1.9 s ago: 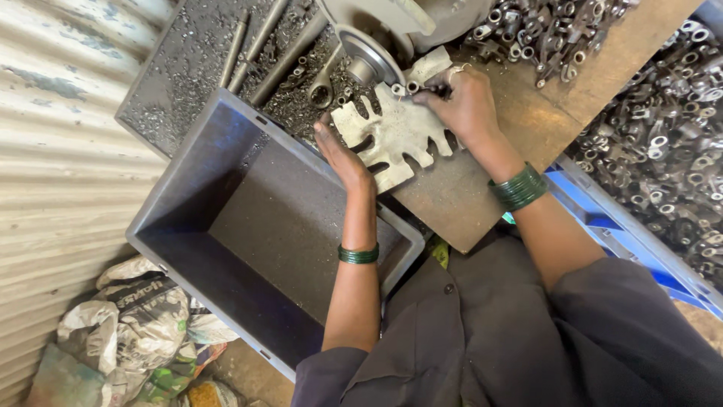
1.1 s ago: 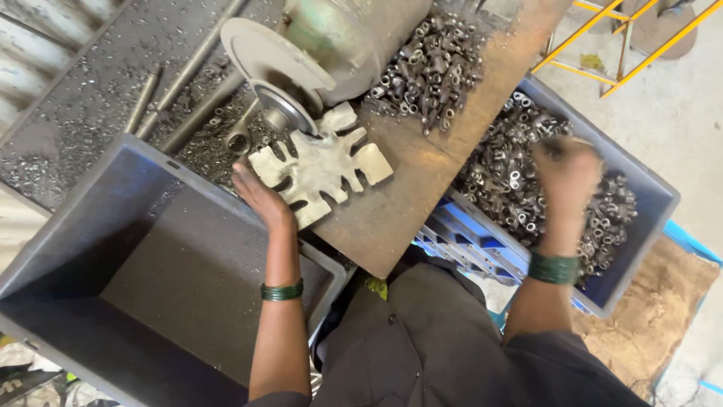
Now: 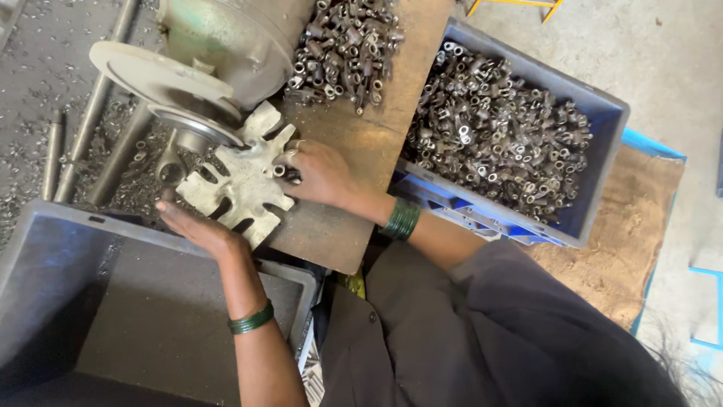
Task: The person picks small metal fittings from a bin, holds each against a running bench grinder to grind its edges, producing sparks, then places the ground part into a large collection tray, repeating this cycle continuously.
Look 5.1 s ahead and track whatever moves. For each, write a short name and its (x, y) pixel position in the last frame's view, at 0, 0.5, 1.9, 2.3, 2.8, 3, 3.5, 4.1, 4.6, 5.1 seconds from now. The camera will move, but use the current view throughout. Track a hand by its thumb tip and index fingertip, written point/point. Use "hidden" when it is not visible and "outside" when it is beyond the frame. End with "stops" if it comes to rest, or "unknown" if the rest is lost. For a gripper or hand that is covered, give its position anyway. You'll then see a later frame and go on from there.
small metal fitting: (281, 172) (291, 154) (288, 127) (277, 126) (415, 85) (494, 63) hidden hidden hidden hidden
small metal fitting: hidden hidden hidden hidden hidden hidden hidden (313, 135) (287, 132) (279, 123)
left hand: (164, 206)/(170, 189) (175, 199)/(183, 185) (193, 187)/(195, 176) (207, 186)/(199, 180) (188, 190)/(192, 180) (190, 192)/(193, 180) (186, 194)/(191, 179) (198, 185)/(200, 172) stops
right hand: (278, 183)/(281, 162) (293, 168)/(301, 153) (295, 137)/(300, 130) (281, 139)/(286, 125) (397, 91)/(402, 81) (471, 70)/(479, 57) (356, 54)/(362, 36) (310, 153)/(317, 125) (293, 145)/(298, 130) (285, 132)/(287, 118)

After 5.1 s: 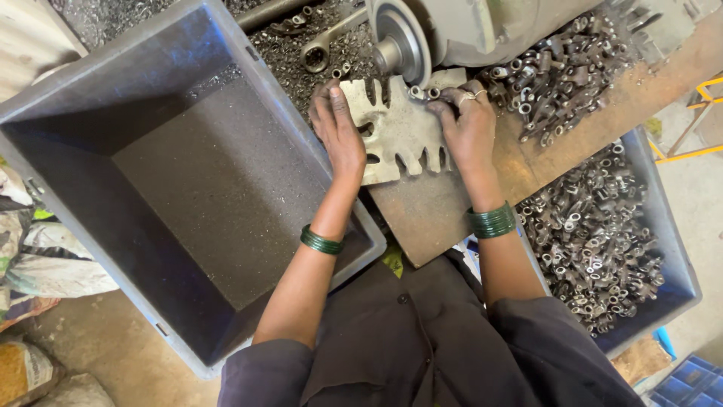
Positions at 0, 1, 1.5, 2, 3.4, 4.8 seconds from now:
small metal fitting: (433, 94) (434, 111) (434, 93) (430, 95) (435, 119) hidden
left hand: (335, 94)/(336, 82) (336, 93)/(339, 82) (339, 95)/(343, 81) (338, 92)/(341, 79) (334, 92)/(340, 81) (317, 92)/(307, 78)
right hand: (431, 106)/(442, 95) (440, 121)/(449, 114) (433, 104)/(445, 95) (437, 107)/(447, 101) (443, 134)/(449, 134) (602, 82)/(616, 76)

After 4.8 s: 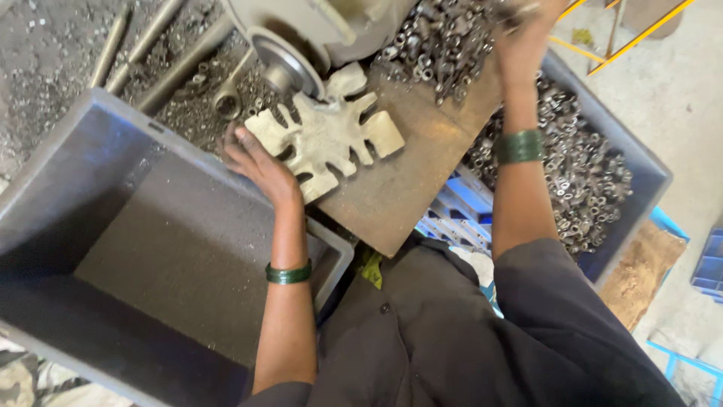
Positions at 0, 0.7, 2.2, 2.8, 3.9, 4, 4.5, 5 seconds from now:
small metal fitting: hidden hidden (356, 109) (349, 90) (346, 108) (347, 106) (347, 101) (357, 101)
left hand: (240, 133)/(231, 123) (224, 128)/(211, 135) (256, 128)/(249, 119) (259, 125)/(256, 117) (254, 121)/(255, 113) stops
right hand: (500, 17)/(509, 7) (436, 29)/(455, 14) (359, 123)/(367, 110) (352, 100)/(360, 91) (358, 119)/(363, 111) (354, 115)/(360, 105) (350, 112)/(362, 104) (363, 112)/(371, 114)

